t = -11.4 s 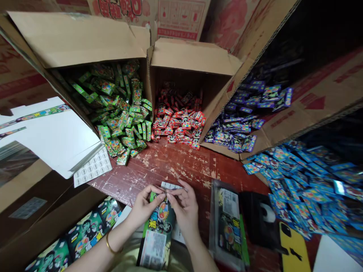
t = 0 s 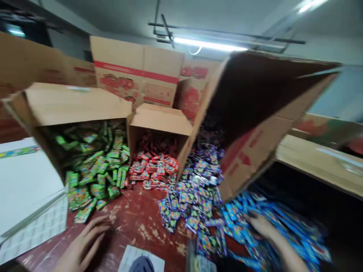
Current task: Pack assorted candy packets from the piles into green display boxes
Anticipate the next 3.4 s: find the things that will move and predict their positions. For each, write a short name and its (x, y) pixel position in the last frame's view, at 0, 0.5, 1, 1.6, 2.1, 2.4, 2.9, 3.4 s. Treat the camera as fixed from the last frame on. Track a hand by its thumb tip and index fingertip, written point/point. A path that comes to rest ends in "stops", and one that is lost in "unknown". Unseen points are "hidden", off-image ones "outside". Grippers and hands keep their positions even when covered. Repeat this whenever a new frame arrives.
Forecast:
left hand: (99, 239)/(109, 228) (154, 154)/(154, 152) unknown
right hand: (240, 204)/(240, 209) (163, 166)/(162, 168) (160, 158)/(161, 159) (160, 231)/(157, 224) outside/(162, 269) outside outside (169, 258)/(169, 249)

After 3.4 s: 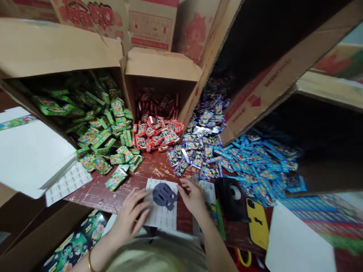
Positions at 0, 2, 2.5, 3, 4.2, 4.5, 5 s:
green and black candy pouch: (210, 202) (188, 214) (180, 206) (183, 210) (157, 186) (155, 197) (153, 203)
blue candy packet: hidden hidden hidden hidden hidden (227, 172) (157, 204)
left hand: (142, 212)/(149, 203) (191, 210)/(188, 210) (175, 198)/(176, 199) (187, 182)/(183, 192) (154, 172)/(149, 175) (152, 173)/(151, 178) (155, 172)/(156, 176)
right hand: (182, 187)/(181, 182) (198, 204)/(195, 207) (196, 197)/(198, 183) (199, 183)/(205, 194) (244, 158)/(243, 152) (235, 178)/(232, 177) (169, 194)/(165, 188)

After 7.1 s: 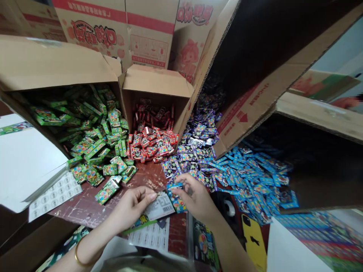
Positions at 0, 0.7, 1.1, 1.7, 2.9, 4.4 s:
green and black candy pouch: (146, 214) (129, 227) (137, 225) (135, 211) (127, 207) (144, 235)
blue candy packet: (178, 196) (155, 200) (163, 195) hidden hidden hidden
purple candy packet: hidden hidden hidden hidden (186, 159) (151, 192)
left hand: (157, 193)/(156, 201) (147, 196)/(145, 204) (144, 195)/(143, 207) (144, 188)/(142, 200) (136, 183)/(135, 196) (148, 211)/(148, 200)
right hand: (177, 186)/(177, 186) (154, 215)/(156, 209) (163, 202)/(168, 199) (167, 209)/(172, 208) (183, 160)/(188, 160) (160, 198)/(156, 189)

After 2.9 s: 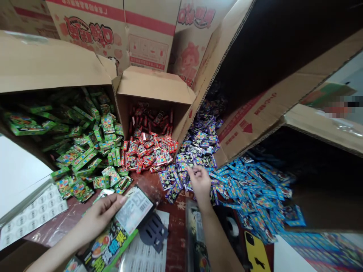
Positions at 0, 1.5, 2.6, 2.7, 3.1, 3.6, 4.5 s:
green and black candy pouch: (118, 230) (136, 268) (128, 259) (128, 259) (135, 264) outside outside
purple candy packet: (185, 168) (146, 213) hidden hidden hidden hidden hidden
red candy packet: hidden hidden (159, 163) (157, 170) (149, 207) (127, 210) hidden
left hand: (129, 200)/(127, 214) (142, 236)/(142, 220) (137, 225)/(127, 213) (138, 224)/(128, 212) (148, 227)/(134, 208) (129, 231)/(119, 205) (112, 238)/(99, 229)
right hand: (181, 171)/(186, 169) (156, 220)/(151, 208) (158, 159)/(160, 157) (154, 172)/(155, 167) (156, 206)/(155, 201) (131, 211)/(133, 202) (115, 197)/(107, 197)

